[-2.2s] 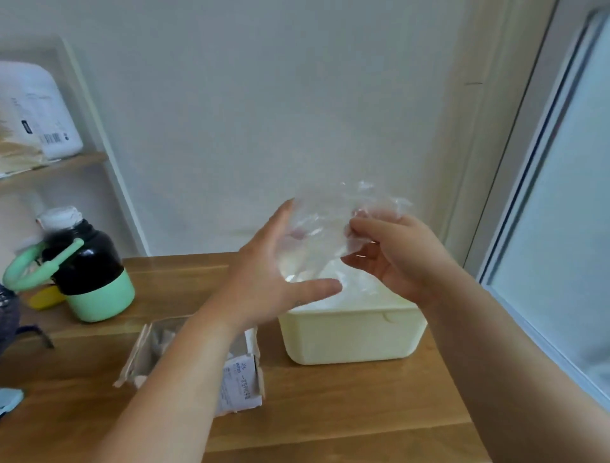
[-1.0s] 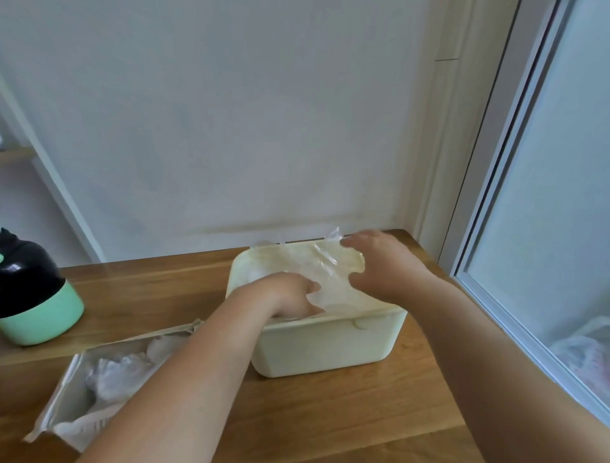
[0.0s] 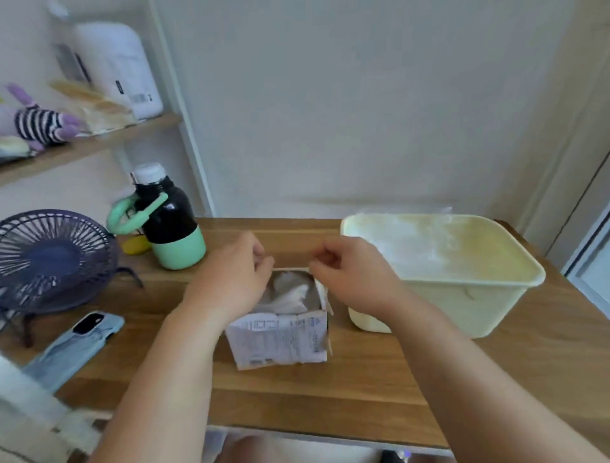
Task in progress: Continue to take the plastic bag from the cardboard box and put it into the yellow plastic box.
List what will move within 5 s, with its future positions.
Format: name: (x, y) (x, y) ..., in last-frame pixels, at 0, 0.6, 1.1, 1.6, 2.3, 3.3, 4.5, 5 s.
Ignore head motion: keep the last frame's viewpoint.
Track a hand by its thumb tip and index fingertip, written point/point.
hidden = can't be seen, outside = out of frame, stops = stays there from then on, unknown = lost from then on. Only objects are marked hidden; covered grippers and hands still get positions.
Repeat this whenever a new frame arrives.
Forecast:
clear plastic bag: (289, 293) (287, 295) (285, 295) (276, 296) (279, 273) (377, 209) (423, 245) (415, 252)
left hand: (275, 254)/(269, 252) (280, 303)/(288, 303) (278, 301)/(276, 311) (276, 275)/(278, 258) (270, 246)/(282, 230) (357, 204)/(354, 207) (411, 272)/(403, 244) (416, 270)/(403, 258)
right hand: (313, 260)/(302, 253) (300, 293)/(284, 280) (295, 294)/(286, 279) (285, 281)/(284, 287) (282, 255)/(294, 288) (440, 177)/(430, 178) (476, 213)/(470, 169) (441, 278)/(434, 251)

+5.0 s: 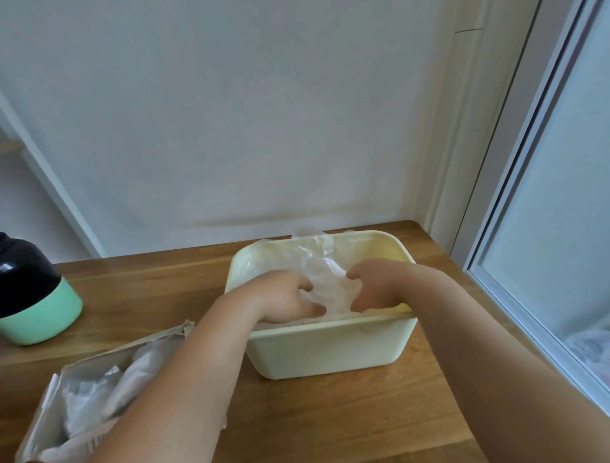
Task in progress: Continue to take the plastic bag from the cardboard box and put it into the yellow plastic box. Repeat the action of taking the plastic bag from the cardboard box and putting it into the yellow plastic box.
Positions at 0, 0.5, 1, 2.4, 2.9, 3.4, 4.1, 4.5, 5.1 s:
clear plastic bag: (324, 277) (285, 293) (285, 293) (285, 293) (285, 293) (285, 293) (285, 293) hidden hidden
clear plastic bag: hidden hidden (126, 391) (103, 406) (109, 371) (101, 365) (161, 332) (209, 273) (249, 298)
left hand: (322, 302)/(314, 284) (243, 253)/(255, 255) (139, 386)/(129, 388) (125, 346)/(113, 331) (122, 366)/(107, 339) (108, 358)/(125, 339) (122, 362)/(145, 330) (162, 303)/(160, 251) (244, 256)/(254, 256)
right hand: (350, 306)/(345, 272) (337, 245)/(327, 231) (137, 380)/(141, 352) (132, 371)/(157, 388) (161, 301)/(150, 310) (87, 400)/(108, 355) (209, 274)/(193, 272) (278, 240)/(284, 215) (289, 243)/(312, 210)

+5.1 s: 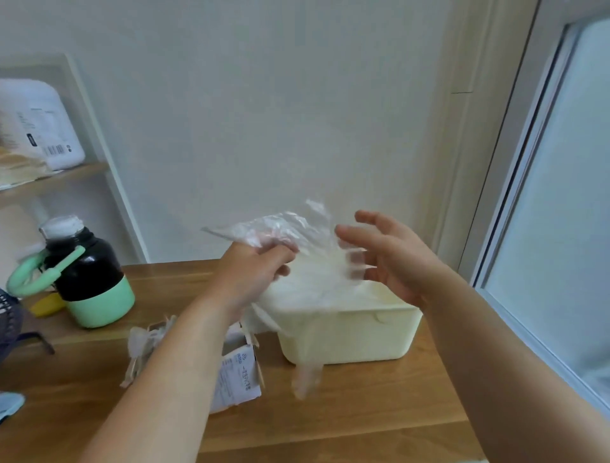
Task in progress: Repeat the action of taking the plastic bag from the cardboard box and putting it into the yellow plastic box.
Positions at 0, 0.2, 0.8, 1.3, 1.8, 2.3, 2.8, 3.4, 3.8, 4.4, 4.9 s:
clear plastic bag: (300, 272) (309, 267) (307, 274) (310, 268) (317, 263) (342, 267) (339, 286) (316, 280) stops
clear plastic bag: hidden hidden hidden hidden hidden hidden hidden hidden (215, 329) (215, 338) (207, 316)
left hand: (290, 249)/(300, 248) (286, 241)/(297, 240) (289, 234)/(295, 234) (292, 232)/(296, 230) (299, 224)/(292, 228) (336, 294)/(333, 265) (319, 307)/(327, 300) (285, 257)/(293, 250) (204, 323)/(211, 306) (208, 328)/(216, 319) (221, 327)/(201, 288)
right hand: (330, 234)/(341, 219) (357, 222)/(361, 212) (323, 252)/(332, 231) (352, 220)/(365, 206) (361, 241)/(364, 228) (385, 268)/(387, 227) (356, 314)/(354, 289) (337, 253)/(334, 239) (226, 310)/(217, 305) (216, 330)/(215, 314) (217, 294)/(217, 305)

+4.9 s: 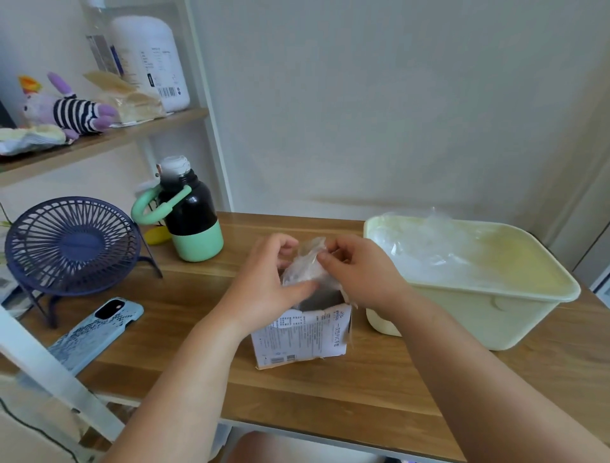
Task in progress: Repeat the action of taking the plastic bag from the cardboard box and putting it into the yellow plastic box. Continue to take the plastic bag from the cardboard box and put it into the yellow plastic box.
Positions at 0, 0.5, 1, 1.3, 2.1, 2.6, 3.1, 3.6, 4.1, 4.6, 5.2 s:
clear plastic bag: (308, 269) (311, 262) (315, 264) (319, 257) (435, 199) (443, 234) (462, 248) (446, 262) (441, 252) stops
clear plastic bag: hidden hidden hidden hidden hidden hidden (323, 265) (323, 265) (323, 265) (323, 265) (309, 279)
left hand: (322, 282)/(303, 240) (325, 274)/(317, 239) (299, 261)/(312, 233) (300, 285)/(305, 251) (425, 203)/(408, 195) (431, 214)/(401, 223) (466, 263)/(444, 235) (425, 285)/(423, 270) (425, 239)/(408, 224) (311, 254)/(311, 240) (318, 265)/(323, 257)
right hand: (319, 249)/(318, 260) (320, 243)/(317, 241) (289, 277)/(304, 272) (324, 243)/(324, 257) (468, 225)/(454, 180) (484, 220)/(492, 212) (509, 229)/(517, 212) (460, 291)/(452, 259) (473, 258)/(474, 230) (347, 242)/(337, 233) (306, 278)/(304, 269)

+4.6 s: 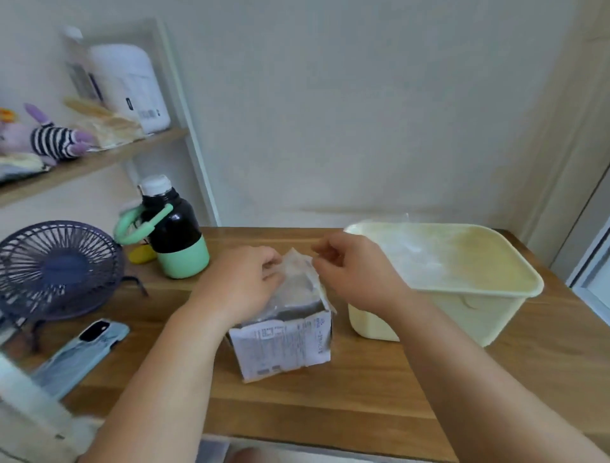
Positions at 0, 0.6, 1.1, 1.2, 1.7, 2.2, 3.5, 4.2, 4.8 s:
clear plastic bag: (295, 282) (279, 291) (299, 262) (309, 256) (396, 247) (406, 246) (405, 258) stops
clear plastic bag: hidden hidden hidden hidden hidden hidden (260, 291) (282, 283) (289, 284)
left hand: (285, 265)/(287, 252) (292, 276)/(296, 268) (295, 261)/(308, 256) (287, 259)/(302, 257) (375, 240)/(325, 204) (401, 211)/(382, 228) (395, 260)/(388, 237) (286, 300)/(270, 280) (296, 280)/(286, 279)
right hand: (319, 252)/(310, 244) (282, 289)/(281, 281) (312, 243)/(302, 249) (336, 223)/(328, 222) (424, 195)/(427, 206) (442, 213)/(441, 194) (442, 261)/(440, 229) (292, 284)/(290, 265) (285, 294)/(296, 295)

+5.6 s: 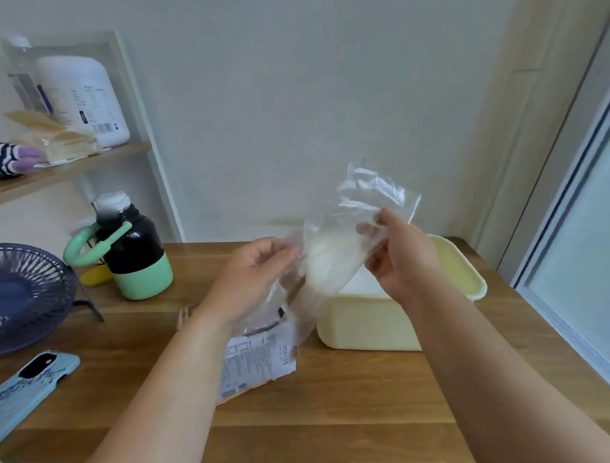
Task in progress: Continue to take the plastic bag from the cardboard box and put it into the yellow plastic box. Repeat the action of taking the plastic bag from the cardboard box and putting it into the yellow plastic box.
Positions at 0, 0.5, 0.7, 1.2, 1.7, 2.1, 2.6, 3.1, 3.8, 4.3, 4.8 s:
clear plastic bag: (338, 243) (397, 227) (401, 254) (389, 265) (381, 273) (370, 266) stops
clear plastic bag: hidden (248, 299) (248, 299) (248, 299) (248, 299) (248, 299) (248, 299) (258, 306) (255, 310) (249, 295) (238, 295)
left hand: (299, 247)/(305, 250) (326, 174)/(308, 162) (392, 238)/(391, 229) (379, 273)/(383, 261) (365, 297)/(362, 287) (343, 253)/(344, 261) (252, 307)/(247, 304) (254, 313)/(262, 309) (262, 290)/(263, 292) (253, 300)/(249, 296) (254, 305)/(263, 288)
right hand: (373, 216)/(370, 219) (438, 246)/(436, 245) (439, 261)/(436, 258) (395, 271)/(391, 243) (402, 294)/(393, 264) (406, 245)/(391, 235) (275, 291)/(265, 283) (275, 307)/(264, 288) (265, 293)/(264, 299) (271, 283)/(268, 287) (252, 292)/(246, 290)

